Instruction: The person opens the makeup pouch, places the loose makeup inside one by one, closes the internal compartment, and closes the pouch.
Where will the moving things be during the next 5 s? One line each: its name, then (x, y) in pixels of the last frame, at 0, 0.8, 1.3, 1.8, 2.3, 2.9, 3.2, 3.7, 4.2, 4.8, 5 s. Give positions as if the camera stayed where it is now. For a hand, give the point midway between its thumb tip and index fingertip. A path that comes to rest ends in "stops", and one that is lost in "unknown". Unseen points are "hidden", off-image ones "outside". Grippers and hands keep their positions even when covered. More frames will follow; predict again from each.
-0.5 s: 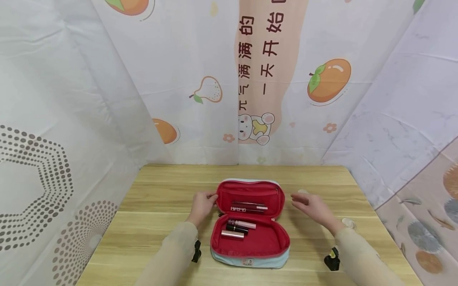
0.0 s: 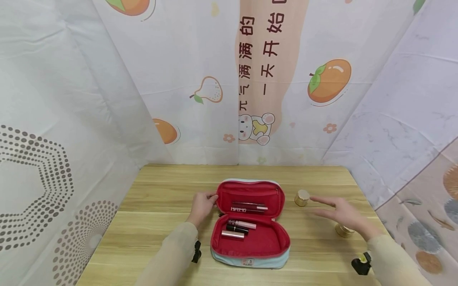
larger gold cosmetic jar: (345, 230) (345, 230) (345, 228) (344, 228) (344, 227) (344, 228) (342, 227) (329, 219) (314, 213) (291, 213) (284, 214)
right hand: (313, 206) (340, 221) (345, 229) (344, 229) (343, 228) (344, 229) (343, 228) (330, 220) (312, 214) (290, 216) (282, 218)

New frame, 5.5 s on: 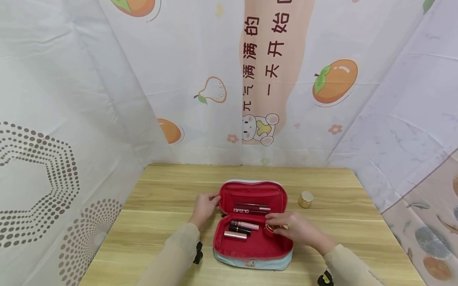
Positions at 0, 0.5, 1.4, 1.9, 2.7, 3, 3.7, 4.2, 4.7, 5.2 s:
right hand: (269, 230) (262, 236) (263, 236) (263, 236) (288, 206) (297, 202) (304, 203) stops

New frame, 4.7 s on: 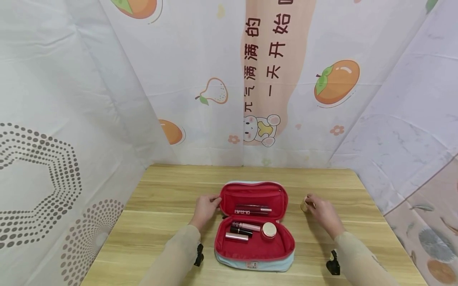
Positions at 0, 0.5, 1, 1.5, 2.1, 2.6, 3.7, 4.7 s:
smaller gold cosmetic jar: (306, 204) (306, 205) (305, 208) (294, 211) (273, 220) (260, 232) (259, 245) (260, 245)
right hand: (306, 205) (307, 206) (306, 209) (296, 214) (273, 227) (258, 241) (256, 256) (265, 226)

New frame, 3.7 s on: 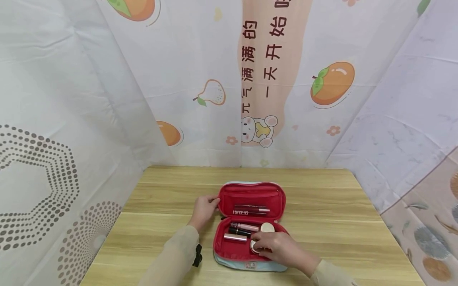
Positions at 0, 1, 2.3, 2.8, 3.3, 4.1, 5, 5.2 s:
left hand: (218, 201) (218, 201) (218, 201) (218, 201) (213, 191) (262, 199) (278, 201) (279, 200)
right hand: (254, 256) (264, 226) (282, 194) stops

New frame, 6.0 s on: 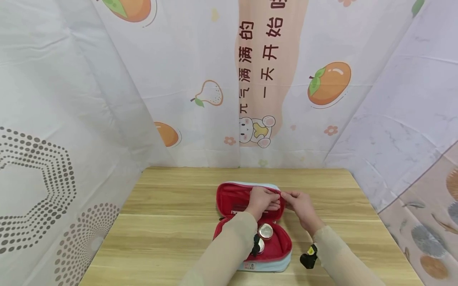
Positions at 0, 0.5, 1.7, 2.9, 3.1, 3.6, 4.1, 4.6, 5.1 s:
left hand: (280, 198) (277, 199) (265, 198) (249, 198) (245, 198) (237, 197) (233, 197) (228, 197) (222, 196)

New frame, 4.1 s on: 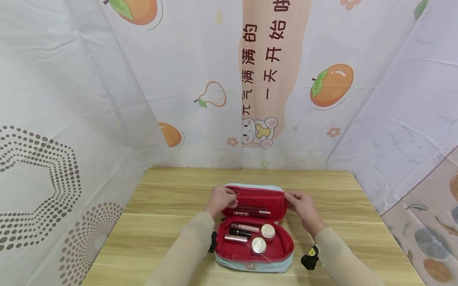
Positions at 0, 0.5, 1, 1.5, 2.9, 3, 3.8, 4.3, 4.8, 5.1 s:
left hand: (235, 197) (230, 198) (224, 197) (222, 196) (218, 192) (215, 191) (219, 190) (216, 181) (214, 184) (215, 194)
right hand: (284, 196) (284, 197) (285, 197) (285, 197) (285, 197) (285, 197) (284, 195) (283, 185) (284, 190) (286, 200)

